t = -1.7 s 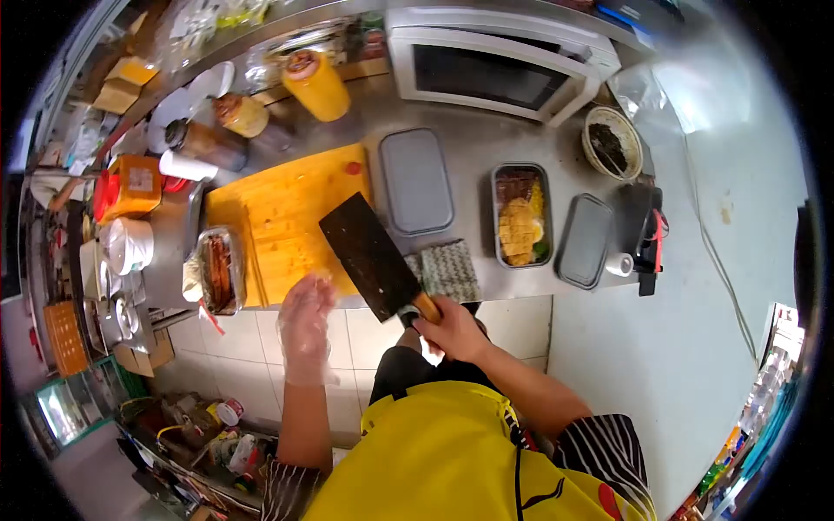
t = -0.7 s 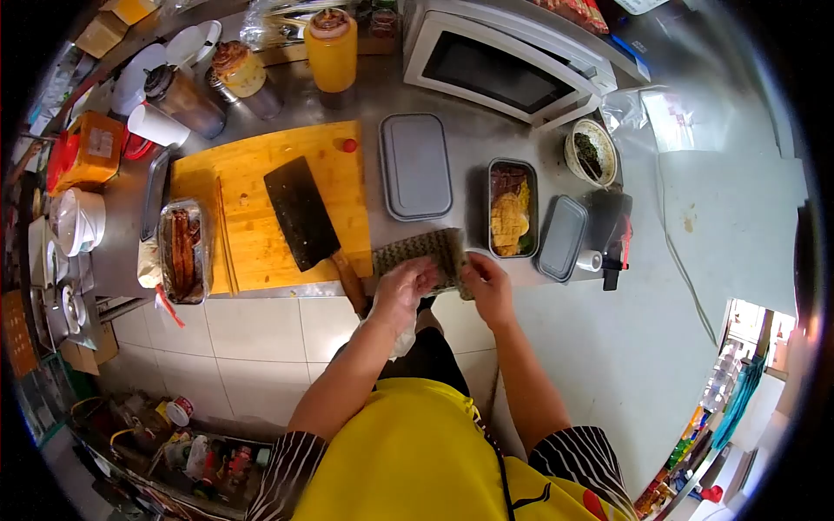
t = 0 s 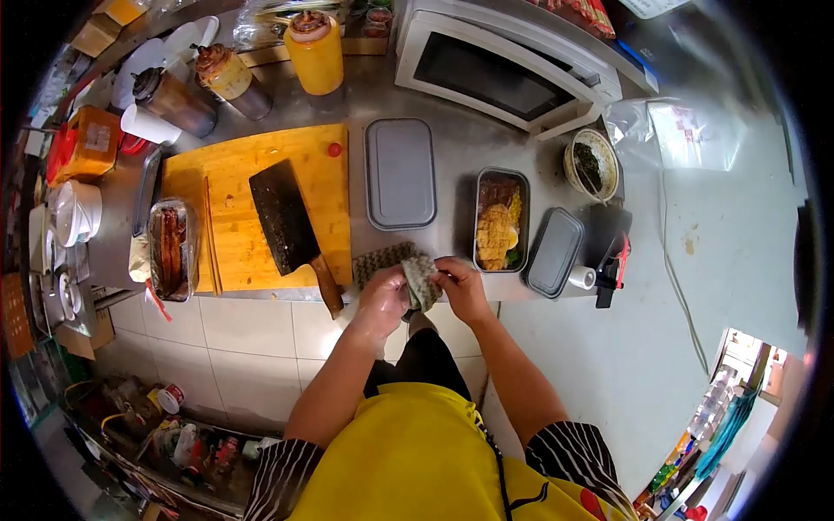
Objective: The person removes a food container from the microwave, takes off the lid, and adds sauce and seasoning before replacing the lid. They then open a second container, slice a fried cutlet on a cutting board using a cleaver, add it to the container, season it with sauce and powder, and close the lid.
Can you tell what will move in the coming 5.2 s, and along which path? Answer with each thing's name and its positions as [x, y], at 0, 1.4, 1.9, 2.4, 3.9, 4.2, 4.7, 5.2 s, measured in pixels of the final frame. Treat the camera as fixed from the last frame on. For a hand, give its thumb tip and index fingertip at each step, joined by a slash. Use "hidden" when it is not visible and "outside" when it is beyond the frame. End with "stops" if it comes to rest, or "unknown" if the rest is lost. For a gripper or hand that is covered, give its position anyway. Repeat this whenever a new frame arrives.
green checkered cloth: [405, 272] [410, 259] [382, 258] [379, 255] [390, 252] [396, 253] [407, 266] [407, 266]
red cherry tomato half: [334, 150] [334, 150] [334, 150] [341, 172] [520, 195] stops
left hand: [406, 265]/[420, 263] [425, 271]/[432, 245] [431, 272]/[434, 262] [426, 259]/[427, 251] [420, 292]/[418, 272] [431, 289]/[425, 270] [440, 309]/[436, 295] [439, 348]/[432, 346]
right hand: [432, 277]/[432, 266] [441, 274]/[441, 260] [381, 206]/[382, 200] [348, 173]/[347, 157] [431, 274]/[426, 268] [440, 275]/[440, 269] [582, 173]/[580, 171] [576, 112]/[574, 108]

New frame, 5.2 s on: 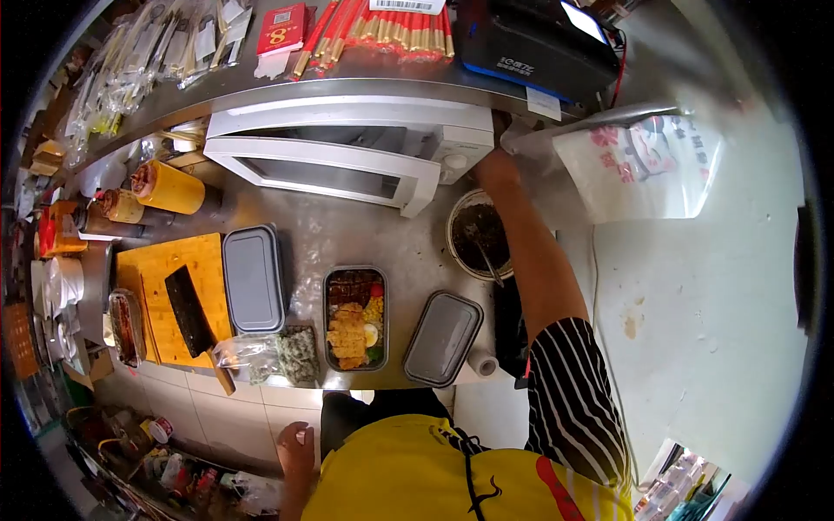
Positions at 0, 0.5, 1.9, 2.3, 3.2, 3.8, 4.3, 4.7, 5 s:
dark brown sauce squeeze bottle: [108, 223] [108, 223] [108, 223] [108, 223] [108, 223] [70, 256] [140, 430] [247, 469] [326, 459]
left hand: [308, 429]/[304, 426] [309, 423]/[306, 420] [302, 431]/[300, 427] [302, 431]/[300, 428] [111, 270]/[93, 266] [67, 257]/[59, 258] [147, 461]/[121, 425] [272, 505]/[219, 463] [345, 495]/[313, 451]
right hand: [479, 163]/[480, 157] [498, 157]/[500, 152] [346, 304]/[345, 295] [352, 297]/[349, 290] [343, 292]/[346, 290] [274, 325]/[278, 322] unknown

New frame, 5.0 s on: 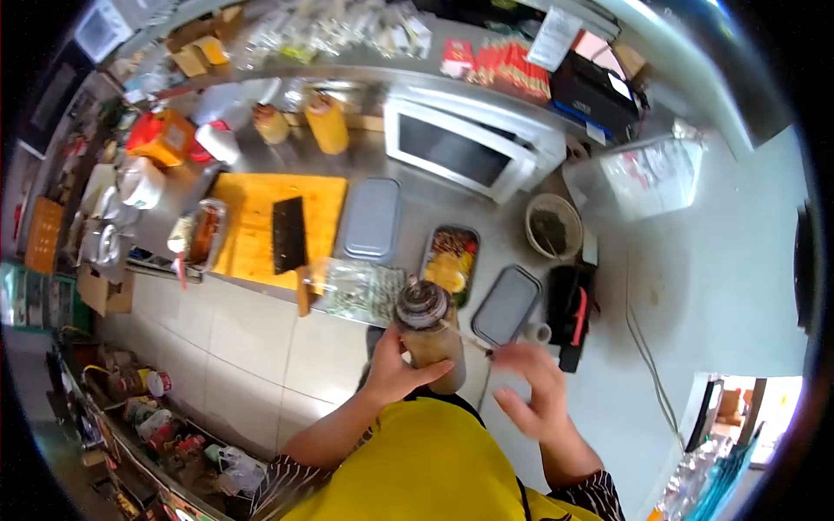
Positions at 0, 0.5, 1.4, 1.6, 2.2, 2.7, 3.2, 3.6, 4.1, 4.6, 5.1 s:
dark brown sauce squeeze bottle: [431, 336] [470, 355] [442, 337] [442, 339] [440, 331] [442, 319] [446, 328] [456, 318] [470, 313] [460, 292] [456, 320]
left hand: [449, 365]/[428, 318] [469, 339]/[466, 348] [440, 329]/[448, 335] [441, 331]/[442, 338] [438, 327]/[443, 333] [442, 313]/[446, 320] [446, 324]/[452, 331] [458, 319]/[463, 324] [471, 311]/[476, 320] [460, 294]/[463, 302] [458, 327]/[460, 329]
right hand: [492, 399]/[501, 363] [475, 348]/[464, 352] [450, 333]/[441, 343] [447, 330]/[439, 345] [448, 327]/[438, 341] [452, 317]/[444, 330] [457, 326]/[448, 340] [468, 319]/[457, 329] [484, 314]/[473, 325] [471, 294]/[460, 304] [470, 324]/[458, 332]

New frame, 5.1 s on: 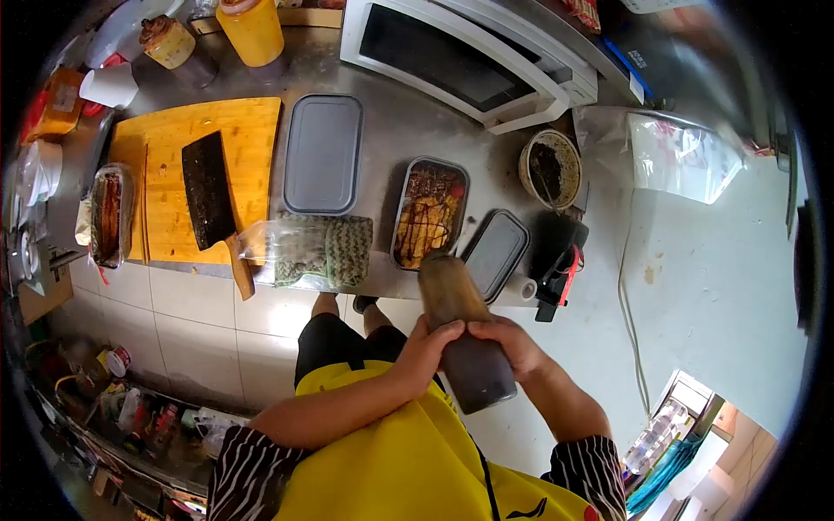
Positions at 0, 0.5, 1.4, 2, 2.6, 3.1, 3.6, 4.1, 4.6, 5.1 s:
dark brown sauce squeeze bottle: [464, 331] [455, 351] [463, 358] [89, 151] [127, 81] [136, 78] stops
metal seasoning spoon: [547, 189] [547, 189] [547, 189] [547, 189] [547, 189] [556, 190] [563, 197] [542, 196] [558, 192] [542, 204]
left hand: [457, 322]/[453, 311] [451, 339]/[444, 334] [462, 349]/[454, 334] [108, 143]/[85, 146] [144, 70]/[122, 73] [447, 189]/[448, 178] [538, 197]/[527, 173] [538, 190]/[528, 174] [539, 184]/[531, 167] [538, 185]/[534, 166]
right hand: [475, 323]/[456, 325] [464, 342]/[446, 344] [476, 361]/[458, 339] [417, 344]/[421, 309] [546, 249]/[549, 250] [563, 205]/[564, 209] [564, 223]/[565, 219] [546, 212]/[541, 216] [558, 214]/[563, 201] [545, 217]/[545, 221]

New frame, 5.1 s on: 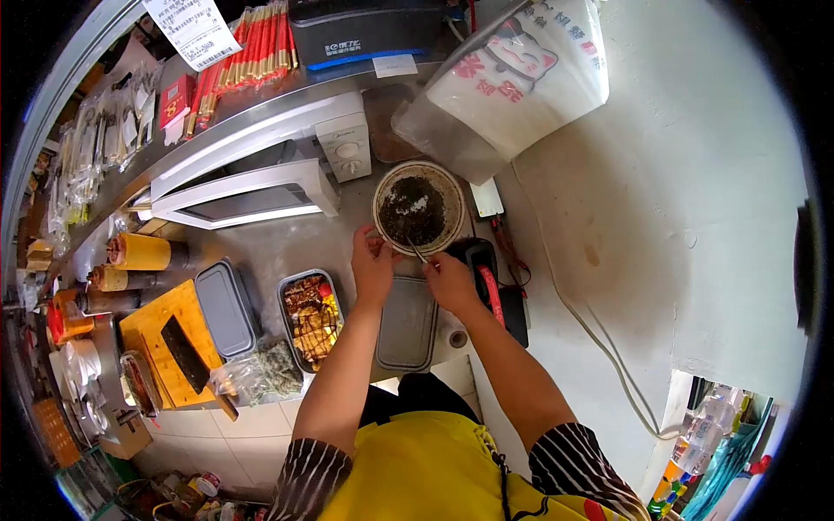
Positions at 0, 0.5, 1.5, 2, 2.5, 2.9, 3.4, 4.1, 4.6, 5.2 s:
metal seasoning spoon: [417, 251] [431, 243] [420, 246] [379, 296] [331, 372] [332, 368] [334, 357] [335, 352] [347, 366] [342, 347]
left hand: [390, 242]/[378, 225] [386, 239]/[375, 223] [367, 254]/[358, 235] [319, 380]/[308, 359] [330, 403]/[302, 368] [331, 396]/[298, 363] [323, 377]/[293, 339] [326, 372]/[298, 333] [342, 383]/[321, 345] [336, 364]/[317, 324]
right hand: [426, 263]/[432, 265] [444, 260]/[448, 260] [431, 263]/[429, 269] [400, 329]/[400, 331] [346, 396]/[346, 398] [346, 395]/[349, 396] [344, 381]/[350, 381] [345, 382]/[352, 380] [353, 392]/[361, 390] [349, 372]/[355, 371]

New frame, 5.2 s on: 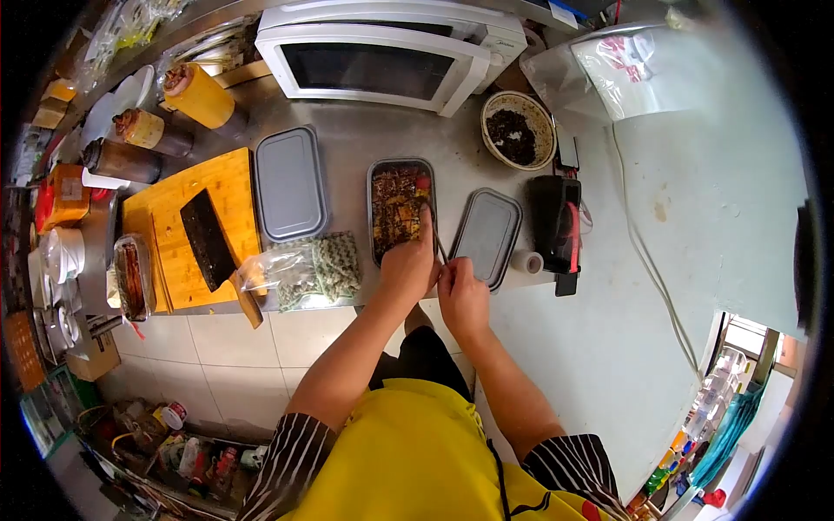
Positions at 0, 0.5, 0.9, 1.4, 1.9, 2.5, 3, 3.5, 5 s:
metal seasoning spoon: [438, 242] [436, 250] [441, 235] [491, 187] [522, 155] stops
gray rectangular container lid: [485, 238] [485, 238] [485, 238] [485, 238] [485, 238] [486, 234] [481, 219] [399, 214] [398, 215]
left hand: [428, 261]/[417, 211] [423, 265]/[411, 229] [423, 229]/[411, 229] [406, 247]/[393, 231] [351, 288]/[338, 270] [356, 317]/[345, 300] [371, 306]/[365, 284] [414, 255]/[373, 219] [442, 201]/[377, 157]
right hand: [446, 269]/[453, 268] [447, 278]/[453, 276] [460, 268]/[466, 265] [506, 221]/[504, 227] [539, 174]/[539, 174] [452, 272]/[462, 259] [490, 284]/[499, 284] [438, 259]/[439, 260] outside

